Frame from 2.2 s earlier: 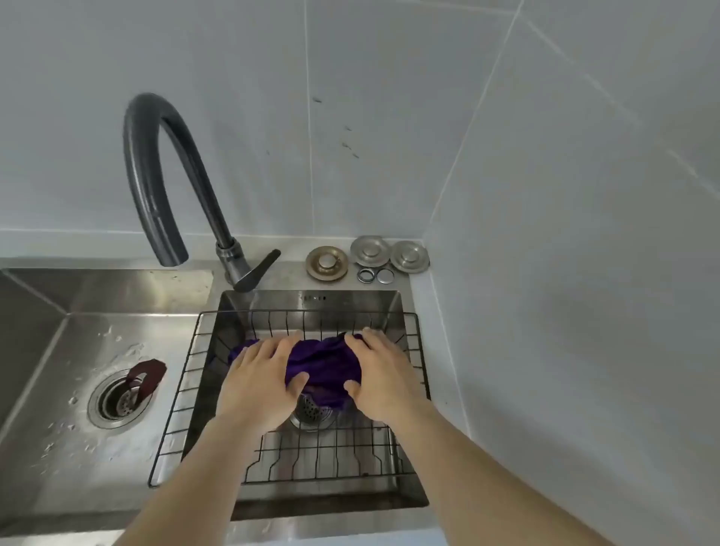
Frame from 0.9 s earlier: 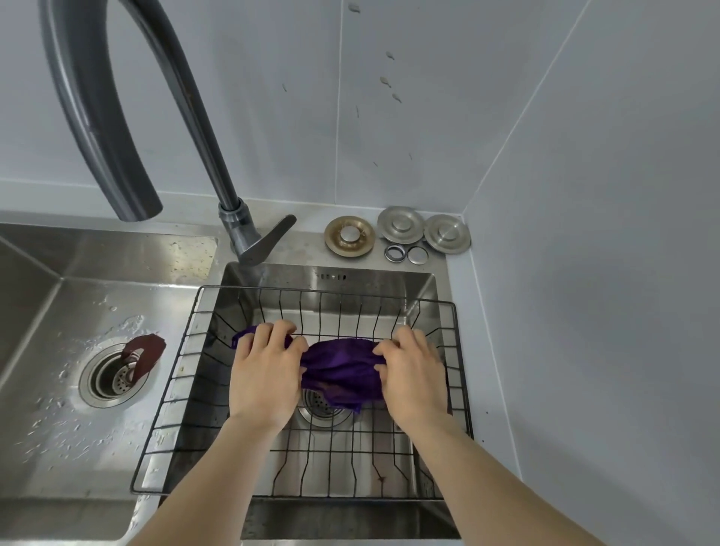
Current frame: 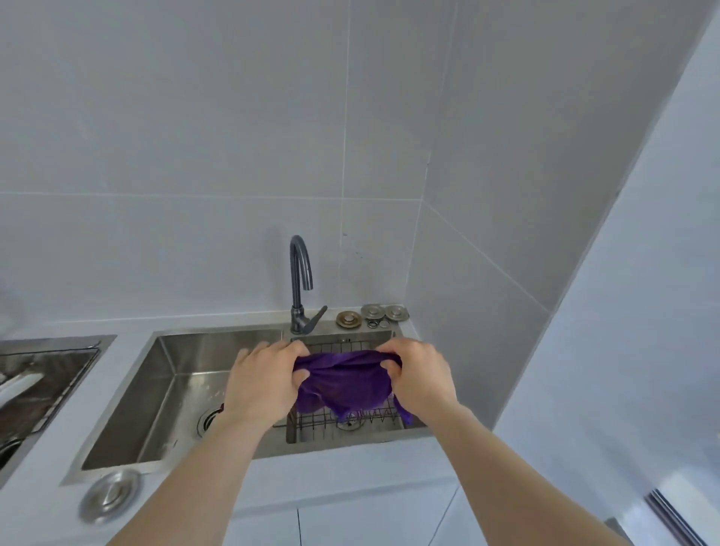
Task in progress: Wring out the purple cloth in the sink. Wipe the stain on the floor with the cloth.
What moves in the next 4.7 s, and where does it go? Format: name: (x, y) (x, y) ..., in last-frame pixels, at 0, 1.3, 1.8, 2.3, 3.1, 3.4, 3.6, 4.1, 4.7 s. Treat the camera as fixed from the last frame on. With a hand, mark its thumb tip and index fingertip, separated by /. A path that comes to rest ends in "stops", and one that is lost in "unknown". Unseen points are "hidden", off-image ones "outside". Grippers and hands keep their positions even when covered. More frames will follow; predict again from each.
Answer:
purple cloth: (345, 382) outside outside outside outside outside outside outside outside
left hand: (308, 365)/(309, 352) outside outside outside outside outside outside outside outside
right hand: (389, 357)/(375, 348) outside outside outside outside outside outside outside outside

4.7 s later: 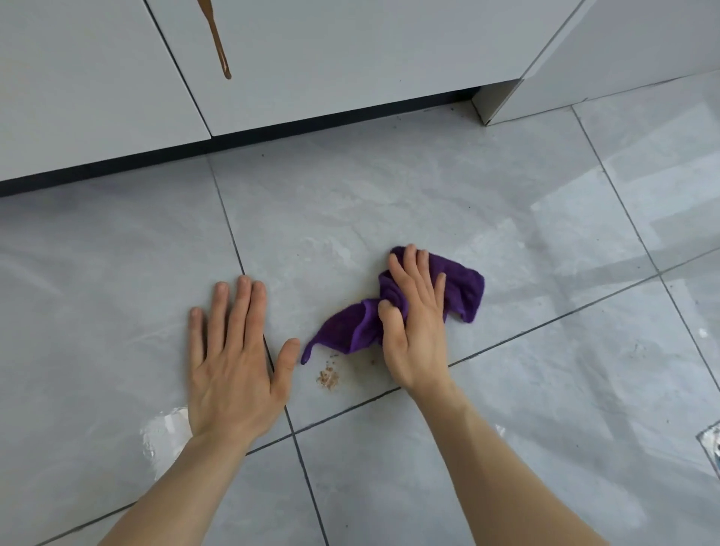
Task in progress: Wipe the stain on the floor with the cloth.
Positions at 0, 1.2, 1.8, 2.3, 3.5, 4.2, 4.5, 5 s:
purple cloth: (399, 301) (374, 283) (403, 386) (355, 294) (400, 382) (386, 370) (422, 281) (457, 343)
right hand: (389, 301)/(395, 257) (323, 285)/(365, 242) (361, 394)/(406, 344) (300, 309)/(341, 260) (335, 380)/(387, 319) (330, 368)/(354, 320) (375, 270)/(402, 230) (413, 323)/(444, 288)

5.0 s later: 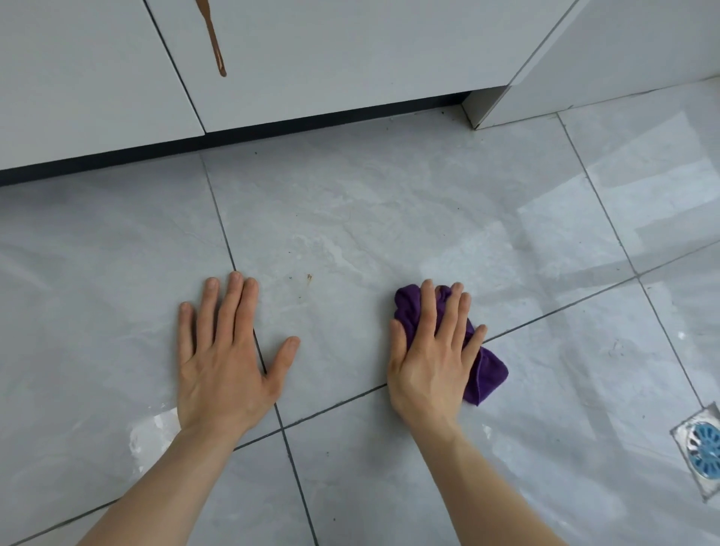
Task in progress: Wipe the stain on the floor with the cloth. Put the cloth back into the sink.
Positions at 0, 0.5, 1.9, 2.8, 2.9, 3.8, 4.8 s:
purple cloth: (444, 340) (384, 331) (382, 386) (374, 490) (391, 499) hidden hidden
left hand: (288, 337)/(243, 282) (283, 334)/(245, 283) (358, 403)/(371, 352) (358, 514)/(362, 466) (374, 531)/(379, 475) unknown
right hand: (402, 320)/(433, 286) (340, 318)/(361, 280) (363, 415)/(389, 347) (410, 492)/(386, 463) (426, 503)/(401, 474) unknown

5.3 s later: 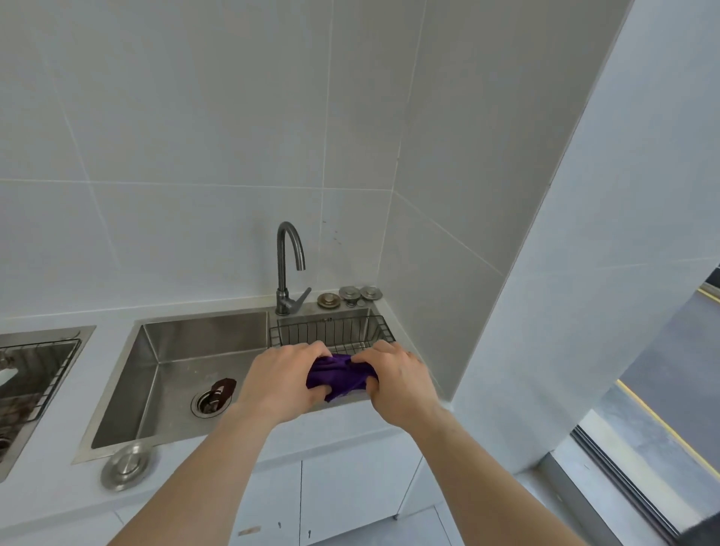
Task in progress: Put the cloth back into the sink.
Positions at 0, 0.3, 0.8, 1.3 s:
purple cloth: (340, 375) (332, 338) (326, 315) (326, 350)
left hand: (332, 385)/(333, 358) (328, 346)/(326, 323) (324, 319)/(320, 305) (320, 363)/(318, 349)
right hand: (372, 376)/(351, 355) (360, 341)/(341, 323) (344, 317)/(331, 307) (345, 355)/(333, 344)

